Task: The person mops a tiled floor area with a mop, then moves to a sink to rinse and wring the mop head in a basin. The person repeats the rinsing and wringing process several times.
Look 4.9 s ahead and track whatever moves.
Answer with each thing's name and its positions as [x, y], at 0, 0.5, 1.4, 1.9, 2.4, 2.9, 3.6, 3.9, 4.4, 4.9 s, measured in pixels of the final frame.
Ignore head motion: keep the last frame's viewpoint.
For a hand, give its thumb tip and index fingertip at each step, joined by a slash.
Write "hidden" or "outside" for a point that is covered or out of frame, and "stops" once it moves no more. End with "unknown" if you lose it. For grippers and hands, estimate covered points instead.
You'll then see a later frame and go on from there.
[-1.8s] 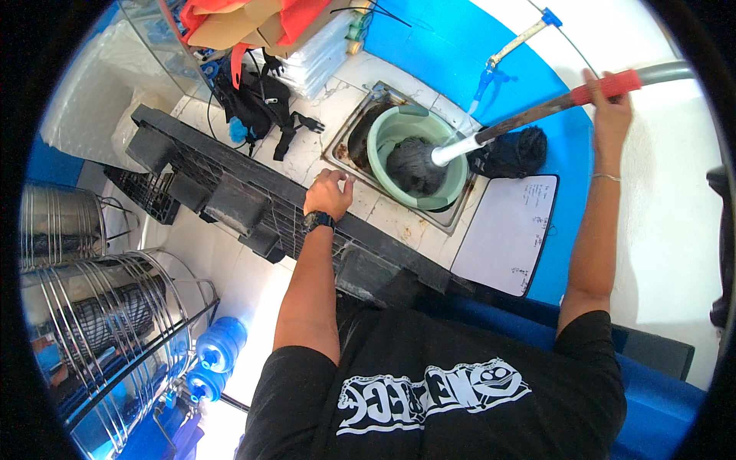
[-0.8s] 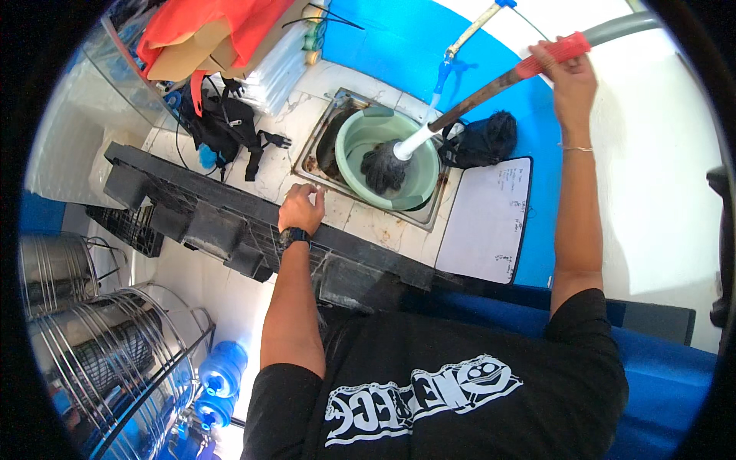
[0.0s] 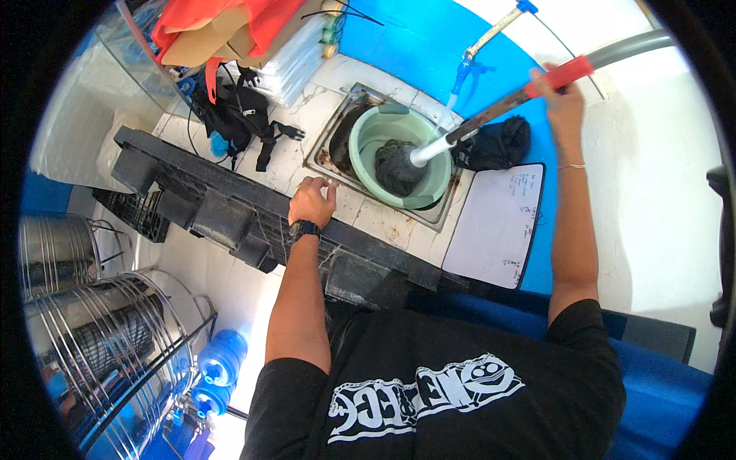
string mop with red grip: [492, 113] [507, 97] [465, 118] [487, 111] [502, 97] [484, 101] [502, 95] [464, 116] [485, 101] [504, 95]
right hand: [532, 76]/[546, 70] [563, 55]/[572, 52] [500, 87]/[505, 76] [531, 69]/[545, 65] [562, 52]/[575, 47] [537, 67]/[558, 53] [555, 60]/[563, 50] [499, 86]/[507, 67] [528, 65]/[542, 53] [564, 60]/[577, 54]

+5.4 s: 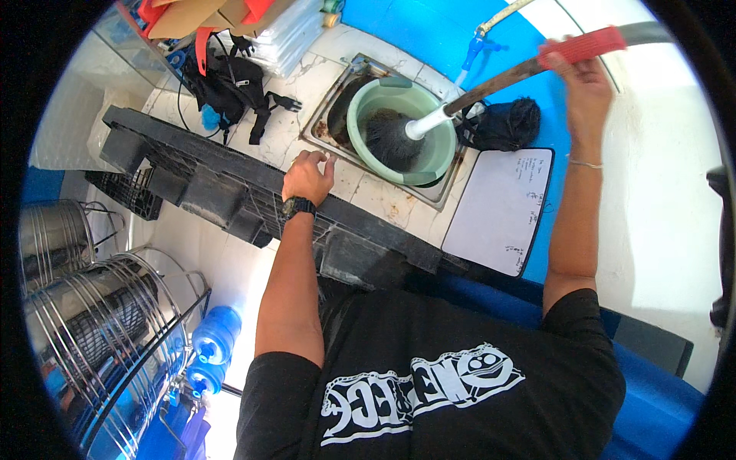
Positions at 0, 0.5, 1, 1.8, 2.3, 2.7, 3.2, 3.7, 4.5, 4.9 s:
string mop with red grip: [495, 85] [467, 99] [477, 94] [462, 95] [470, 90] [496, 80] [471, 93] stops
right hand: [553, 55]/[559, 44] [521, 68]/[530, 47] [546, 49]/[560, 39] [509, 68]/[519, 45] [535, 49]/[546, 39] [563, 48]/[582, 42] [518, 68]/[535, 49] [507, 63]/[518, 45] [508, 63]/[525, 42] [518, 54]/[534, 42]

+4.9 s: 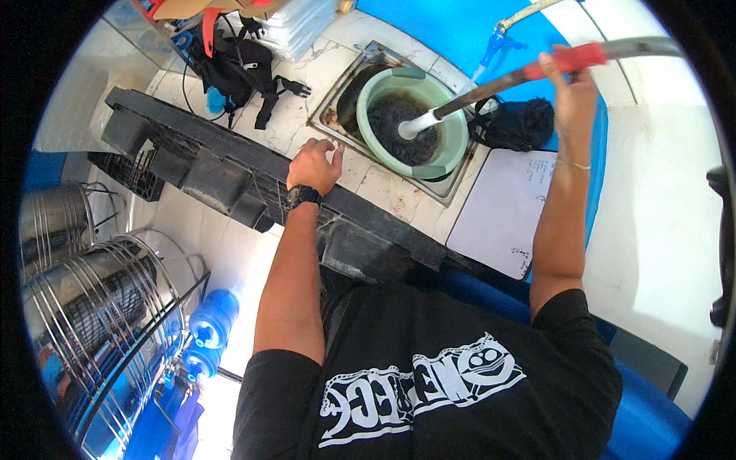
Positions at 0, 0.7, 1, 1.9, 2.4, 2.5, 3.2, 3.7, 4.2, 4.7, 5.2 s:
string mop with red grip: [483, 92] [481, 89] [519, 80] [498, 87] [528, 83] [516, 89] [485, 100] [539, 96] [536, 96] [489, 102] [491, 99]
right hand: [541, 55]/[557, 45] [518, 58]/[535, 43] [580, 57]/[595, 52] [551, 60]/[578, 52] [595, 58]/[624, 63] [562, 57]/[598, 54] [534, 66]/[554, 68] [581, 65]/[614, 79] [594, 79]/[613, 77] [524, 86]/[539, 72] [516, 75]/[541, 70]

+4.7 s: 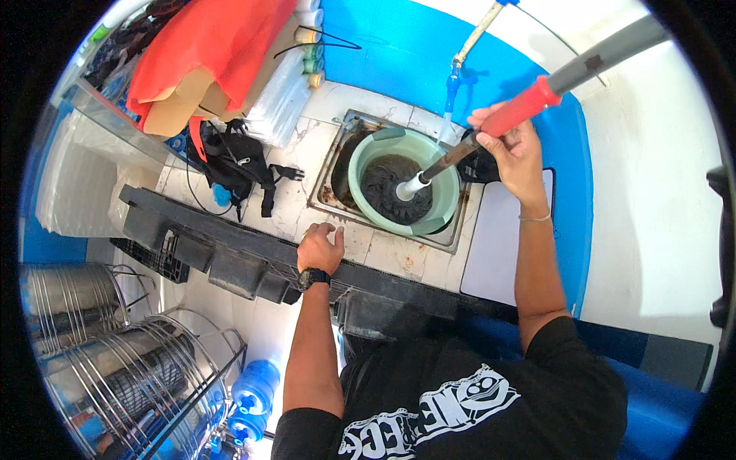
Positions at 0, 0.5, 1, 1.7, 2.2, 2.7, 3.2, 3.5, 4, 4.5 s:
string mop with red grip: [453, 156] [458, 149] [497, 132] [485, 127] [481, 124] [445, 145] [443, 143] [475, 127] [469, 134] [510, 103]
left hand: [340, 230]/[331, 231] [339, 229]/[331, 231] [338, 230]/[330, 232] [340, 229]/[330, 231] [339, 229]/[330, 230] [340, 230]/[330, 231] [340, 228]/[331, 230] [340, 228]/[331, 230] [380, 210]/[364, 188] [458, 148]/[451, 133]
right hand: [481, 130]/[492, 108] [474, 117]/[497, 101] [545, 87]/[576, 85] [516, 84]/[546, 68] [520, 83]/[548, 69] [473, 111]/[491, 87] [458, 115]/[477, 85] [508, 78]/[543, 64] [504, 81]/[510, 62] outside

